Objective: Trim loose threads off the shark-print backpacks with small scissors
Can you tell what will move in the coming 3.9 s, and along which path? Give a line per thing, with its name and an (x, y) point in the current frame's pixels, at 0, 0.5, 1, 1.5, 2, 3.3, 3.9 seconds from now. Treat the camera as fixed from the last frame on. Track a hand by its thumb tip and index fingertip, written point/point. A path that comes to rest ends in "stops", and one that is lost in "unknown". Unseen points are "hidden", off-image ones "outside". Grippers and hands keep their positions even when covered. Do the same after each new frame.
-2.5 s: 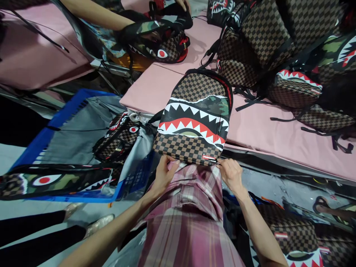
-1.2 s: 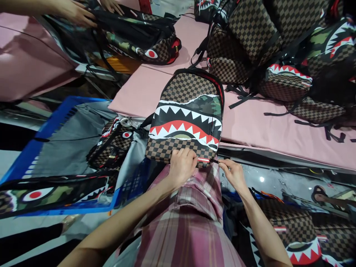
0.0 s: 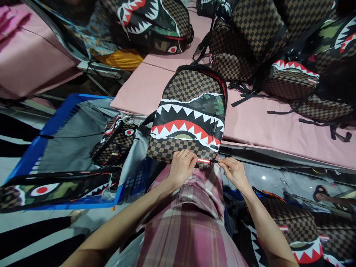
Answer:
small black thread scissors: (219, 161) (217, 161) (217, 161) (208, 162) (205, 164) (202, 168) hidden
left hand: (195, 157)/(195, 162) (195, 157)/(195, 162) (196, 158)/(195, 163) (194, 159)/(193, 164) (192, 161)/(191, 165) (188, 164)/(188, 169) (187, 168)/(187, 172)
right hand: (219, 163)/(216, 163) (220, 163)/(216, 163) (216, 163)/(213, 161) (207, 162)/(206, 163) (205, 164)/(202, 163) (202, 167)/(199, 166) (204, 166)/(202, 164)

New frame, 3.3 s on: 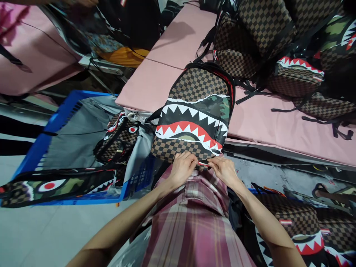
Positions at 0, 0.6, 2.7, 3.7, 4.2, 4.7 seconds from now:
checkered shark-print backpack: (195, 116) (194, 116) (201, 131) (206, 124) (205, 125) (208, 124)
small black thread scissors: (209, 163) hidden (246, 148) (243, 135) (246, 138) (242, 141)
right hand: (210, 163)/(206, 162) (212, 162)/(209, 160) (242, 143)/(237, 144) (240, 134)/(239, 133) (244, 139)/(243, 135) (240, 142)/(239, 138)

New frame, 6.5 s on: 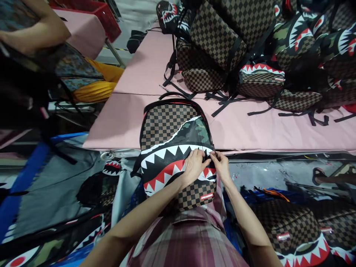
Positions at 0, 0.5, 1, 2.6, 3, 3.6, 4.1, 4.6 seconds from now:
checkered shark-print backpack: (177, 154) (177, 153) (181, 157) (179, 160) stops
small black thread scissors: (216, 155) (218, 153) (214, 169) (216, 167) (224, 167) (232, 151) (217, 135) (213, 130)
left hand: (208, 158)/(205, 155) (203, 171)/(203, 171) (204, 190)/(206, 189) unknown
right hand: (212, 153)/(210, 152) (212, 155)/(211, 154) (209, 174)/(215, 161) (212, 171)/(215, 161) (215, 167)/(213, 169) (224, 150)/(223, 147) (217, 136)/(217, 133) (214, 132)/(214, 129)

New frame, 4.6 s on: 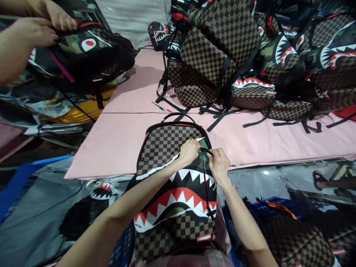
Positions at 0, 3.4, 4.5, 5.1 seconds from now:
small black thread scissors: (208, 152) (224, 158) (225, 151) (230, 157)
right hand: (209, 154)/(210, 150) (205, 216)/(207, 200) (224, 157)/(221, 151) (231, 152)/(232, 158)

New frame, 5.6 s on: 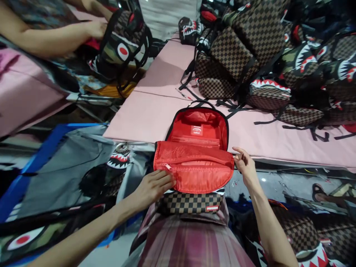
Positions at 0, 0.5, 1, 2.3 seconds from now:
checkered shark-print backpack: (195, 159) (191, 159) (191, 161) (198, 166)
small black thread scissors: (240, 156) (231, 169) (231, 173) hidden
left hand: (171, 184)/(176, 184) (157, 196)/(167, 190) (167, 123)/(172, 123) (187, 158)/(184, 157)
right hand: (235, 157)/(232, 151) (223, 169)/(226, 161) (220, 170)/(224, 163) (209, 150)/(210, 149)

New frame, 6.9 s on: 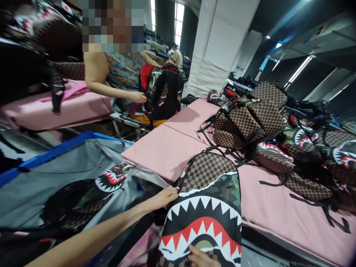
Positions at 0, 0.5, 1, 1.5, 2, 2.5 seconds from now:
checkered shark-print backpack: hidden (198, 199) (185, 216) (183, 237) (185, 237) (187, 234)
small black thread scissors: hidden hidden hidden (201, 211) (223, 221) hidden

